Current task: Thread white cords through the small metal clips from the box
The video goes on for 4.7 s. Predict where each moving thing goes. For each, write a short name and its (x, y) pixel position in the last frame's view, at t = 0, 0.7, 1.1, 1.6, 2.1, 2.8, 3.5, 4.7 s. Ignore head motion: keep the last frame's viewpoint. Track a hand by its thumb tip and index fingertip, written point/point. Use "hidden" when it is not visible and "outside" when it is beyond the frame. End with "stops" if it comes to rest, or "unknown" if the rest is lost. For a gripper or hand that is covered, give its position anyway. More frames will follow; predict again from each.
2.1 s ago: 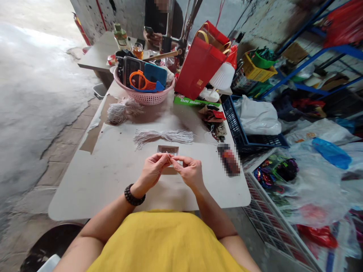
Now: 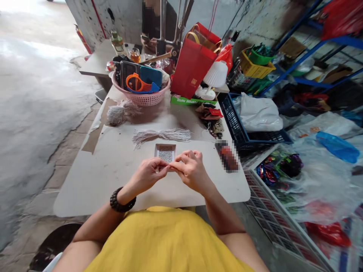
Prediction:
left hand: (170, 168)/(170, 171) (170, 165)/(167, 172) (168, 161)/(170, 168) (170, 158)/(169, 162) (169, 160)/(169, 160) (171, 166)/(170, 170) (169, 160)/(169, 162) (170, 158)/(171, 161)

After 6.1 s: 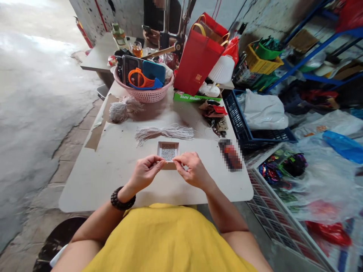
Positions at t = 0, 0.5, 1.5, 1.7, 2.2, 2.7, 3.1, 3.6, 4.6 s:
white cord: (169, 161) (165, 168) hidden hidden hidden (119, 167) stops
white cord: hidden hidden hidden (171, 133) (196, 149) (185, 145) (182, 158) (175, 154) (172, 150)
left hand: (165, 162)/(164, 165) (159, 172)/(163, 175) (161, 132)/(160, 134) (161, 132)/(160, 134) (166, 154)/(163, 155) (163, 152)/(165, 154) (170, 148)/(168, 148) (172, 148)/(166, 141) (172, 149)/(172, 148)
right hand: (176, 163)/(172, 163) (170, 165)/(167, 169) (167, 129)/(169, 132) (173, 130)/(174, 132) (208, 155)/(208, 155) (191, 146)/(189, 149) (182, 155)/(186, 156) (175, 155)/(180, 152) (169, 151)/(169, 152)

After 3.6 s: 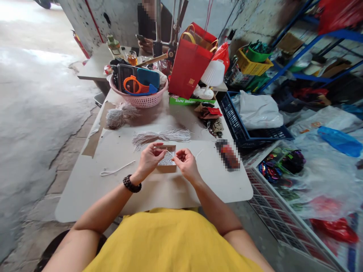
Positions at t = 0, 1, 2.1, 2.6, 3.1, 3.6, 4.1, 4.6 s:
white cord: (172, 156) (169, 153) (169, 151) (168, 153) (166, 154) (171, 164) (168, 160) (170, 160)
left hand: (168, 151)/(163, 144) (168, 151)/(168, 151) (163, 149)/(165, 150) (167, 153)/(168, 151) (167, 152)/(165, 154) (172, 166)/(169, 170) (170, 160)/(170, 164) (169, 158)/(170, 162)
right hand: (172, 157)/(177, 155) (166, 154)/(166, 155) (170, 153)/(168, 152) (168, 156)/(167, 158) (172, 155)/(165, 147) (175, 161)/(173, 167) (171, 163)/(166, 161) (176, 166)/(166, 164)

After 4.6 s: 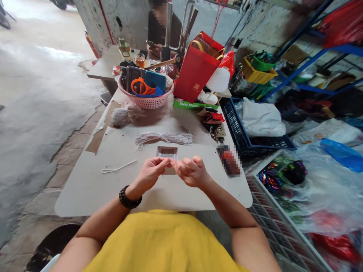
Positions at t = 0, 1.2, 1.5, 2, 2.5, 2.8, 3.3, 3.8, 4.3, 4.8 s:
white cord: (171, 162) (173, 157) (173, 160) (170, 159) (170, 158) (170, 158) (170, 158) (170, 159) (172, 158) (166, 170)
left hand: (171, 160)/(172, 163) (173, 158)/(174, 160) (175, 162)/(172, 165) (172, 157)/(168, 159) (170, 159)/(170, 159) (170, 159)/(170, 160) (172, 155)/(167, 163) (171, 159)/(169, 162) (170, 157)/(168, 161) (165, 168)/(163, 175)
right hand: (177, 168)/(167, 166) (178, 157)/(173, 158) (177, 157)/(173, 161) (172, 159)/(168, 158) (172, 158)/(170, 159) (172, 159)/(170, 159) (172, 158)/(171, 158) (172, 160)/(171, 162) (173, 162)/(172, 151) (168, 171)/(167, 175)

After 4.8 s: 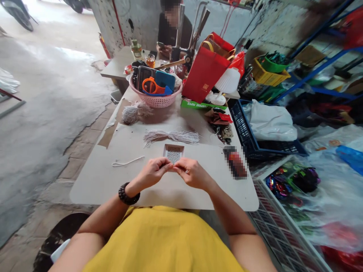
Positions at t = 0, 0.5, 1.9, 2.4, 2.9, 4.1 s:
white cord: (173, 166) (161, 179) (126, 159) stops
left hand: (172, 165)/(170, 172) (152, 179)/(150, 187) outside unknown
right hand: (174, 168)/(174, 172) (167, 180)/(171, 184) (175, 188)/(173, 186) (176, 188)/(173, 189) stops

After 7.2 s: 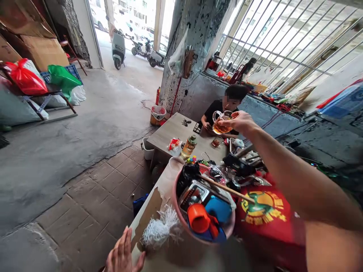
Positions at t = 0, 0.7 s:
glass cup of tea: (223, 124) outside
left hand: (140, 248)/(131, 230) (133, 250)/(118, 226)

